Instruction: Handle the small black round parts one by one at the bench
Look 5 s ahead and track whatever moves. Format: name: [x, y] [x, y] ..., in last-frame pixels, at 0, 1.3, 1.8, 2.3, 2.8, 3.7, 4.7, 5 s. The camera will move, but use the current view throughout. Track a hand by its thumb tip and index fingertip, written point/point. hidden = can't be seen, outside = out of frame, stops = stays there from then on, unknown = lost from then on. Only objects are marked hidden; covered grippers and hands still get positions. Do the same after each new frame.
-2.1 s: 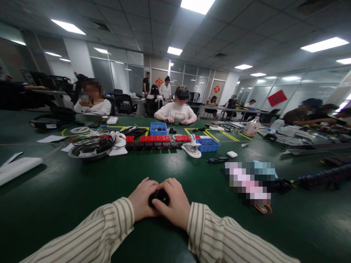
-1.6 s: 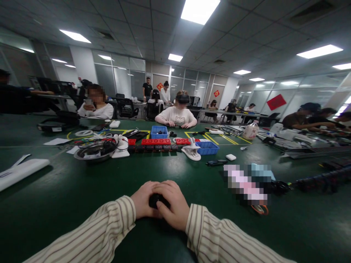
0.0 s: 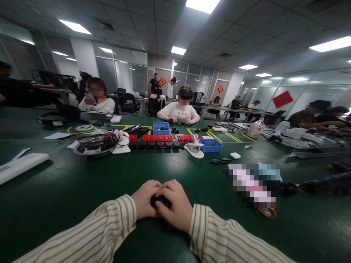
left hand: [161, 211]/[164, 200] [158, 221]/[167, 200] [163, 215]/[163, 199] [161, 222]/[167, 194] [160, 220]/[164, 202] [157, 216]/[162, 201] [157, 218]/[164, 204] [159, 228]/[165, 194]
right hand: [159, 203]/[156, 199] [162, 213]/[153, 205] [154, 206]/[160, 196] [158, 212]/[153, 199] [152, 210]/[157, 200] [155, 209]/[156, 199] [156, 209]/[153, 202] [151, 215]/[153, 195]

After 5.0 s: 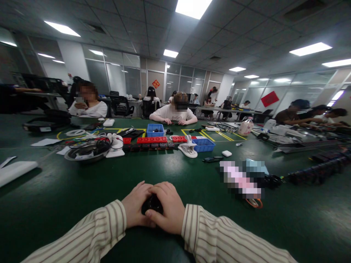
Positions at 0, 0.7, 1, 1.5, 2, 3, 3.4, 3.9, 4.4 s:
black round ring cap: [153, 203] [152, 208] [154, 202] [154, 210] [155, 202] [155, 202] [148, 208] [155, 204] [152, 211]
left hand: [154, 226]/[159, 194] [152, 217]/[160, 198] [156, 222]/[158, 195] [151, 220]/[157, 206] [158, 220]/[159, 199] [157, 221]/[158, 200] [152, 218]/[156, 208] [155, 231]/[159, 194] [152, 218]/[156, 209]
right hand: [145, 213]/[147, 195] [155, 215]/[144, 209] [143, 214]/[151, 196] [156, 220]/[145, 214] [144, 212]/[152, 198] [144, 212]/[153, 199] [155, 215]/[147, 217] [148, 208]/[152, 193] [156, 215]/[149, 214]

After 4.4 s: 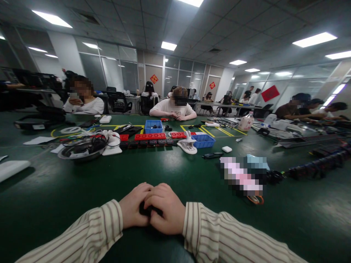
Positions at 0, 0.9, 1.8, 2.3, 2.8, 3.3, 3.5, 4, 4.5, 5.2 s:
black round threaded body: [147, 210] [149, 206] [150, 188] [139, 192] [285, 252] [280, 190] [275, 190] stops
black round ring cap: [150, 210] [151, 203] [174, 178] [176, 180] [176, 180] [176, 180] [176, 180] [173, 179] hidden hidden
left hand: [150, 217]/[155, 208] [152, 218]/[157, 199] [141, 179]/[146, 172] [138, 176]/[145, 170] [142, 180]/[148, 174] [144, 182]/[147, 174] [145, 183]/[149, 175] [148, 189]/[148, 175] [149, 194]/[147, 177] [148, 193]/[146, 177]
right hand: [153, 215]/[146, 214] [141, 215]/[151, 198] [171, 181]/[175, 171] [137, 199]/[131, 189] [281, 260]/[270, 236] [271, 189]/[280, 180] [293, 191]/[295, 187] [164, 192]/[170, 175] [201, 247]/[185, 230] unknown

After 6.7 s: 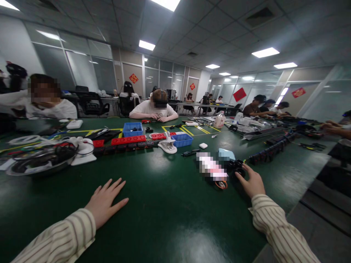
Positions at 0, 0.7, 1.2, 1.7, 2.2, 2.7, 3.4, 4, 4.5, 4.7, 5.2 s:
black round part with cap: hidden hidden hidden outside [128, 199] [125, 199] [128, 198] [129, 198] [127, 198] [123, 200] [115, 199]
left hand: [126, 197]/[125, 181] [67, 220]/[72, 199] unknown
right hand: [239, 171]/[243, 164] [111, 224]/[106, 220] [110, 221]/[106, 221] [111, 221]/[108, 221] [123, 204]/[123, 195] [122, 206]/[122, 190] [236, 166]/[242, 163] [233, 172]/[238, 167] [171, 207]/[172, 185] [110, 222]/[119, 185] [112, 206]/[110, 196]

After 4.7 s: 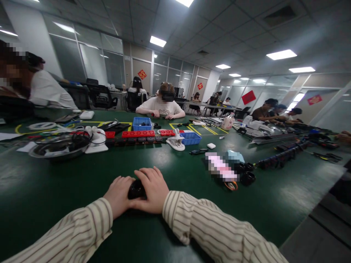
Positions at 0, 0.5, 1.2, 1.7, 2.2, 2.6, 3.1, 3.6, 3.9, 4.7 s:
black round part with cap: [137, 190] [128, 188] [131, 187] [129, 193] [131, 191] [128, 194] [130, 192] [130, 191] [132, 192] [133, 189]
left hand: [139, 196]/[136, 186] [129, 196]/[134, 187] [136, 198]/[132, 188] [134, 211]/[140, 182] [137, 203]/[137, 188] [138, 206]/[138, 182] [138, 202]/[138, 189] [131, 211]/[136, 179] [133, 203]/[138, 188] [134, 206]/[137, 190]
right hand: [125, 209]/[133, 176] [125, 195]/[123, 185] [124, 188]/[135, 178] [127, 194]/[123, 191] [124, 198]/[128, 189] [127, 197]/[123, 188] [126, 192]/[125, 189] [125, 193]/[130, 180] [123, 196]/[128, 187] [119, 198]/[132, 184]

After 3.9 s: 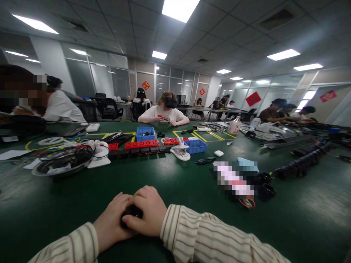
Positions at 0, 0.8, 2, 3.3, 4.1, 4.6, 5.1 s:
black round part with cap: [132, 216] [133, 213] [132, 216] [132, 219] [130, 223] [133, 214] [132, 222]
left hand: [135, 226]/[141, 207] [135, 230]/[139, 210] [134, 226]/[133, 216] [136, 233]/[138, 211] [133, 229]/[135, 217] [136, 226]/[137, 210] [137, 233]/[141, 203]
right hand: [123, 221]/[128, 208] [118, 224]/[133, 204] [119, 228]/[132, 210] [126, 226]/[126, 212] [131, 228]/[123, 222] [118, 226]/[134, 207] [119, 237]/[124, 214]

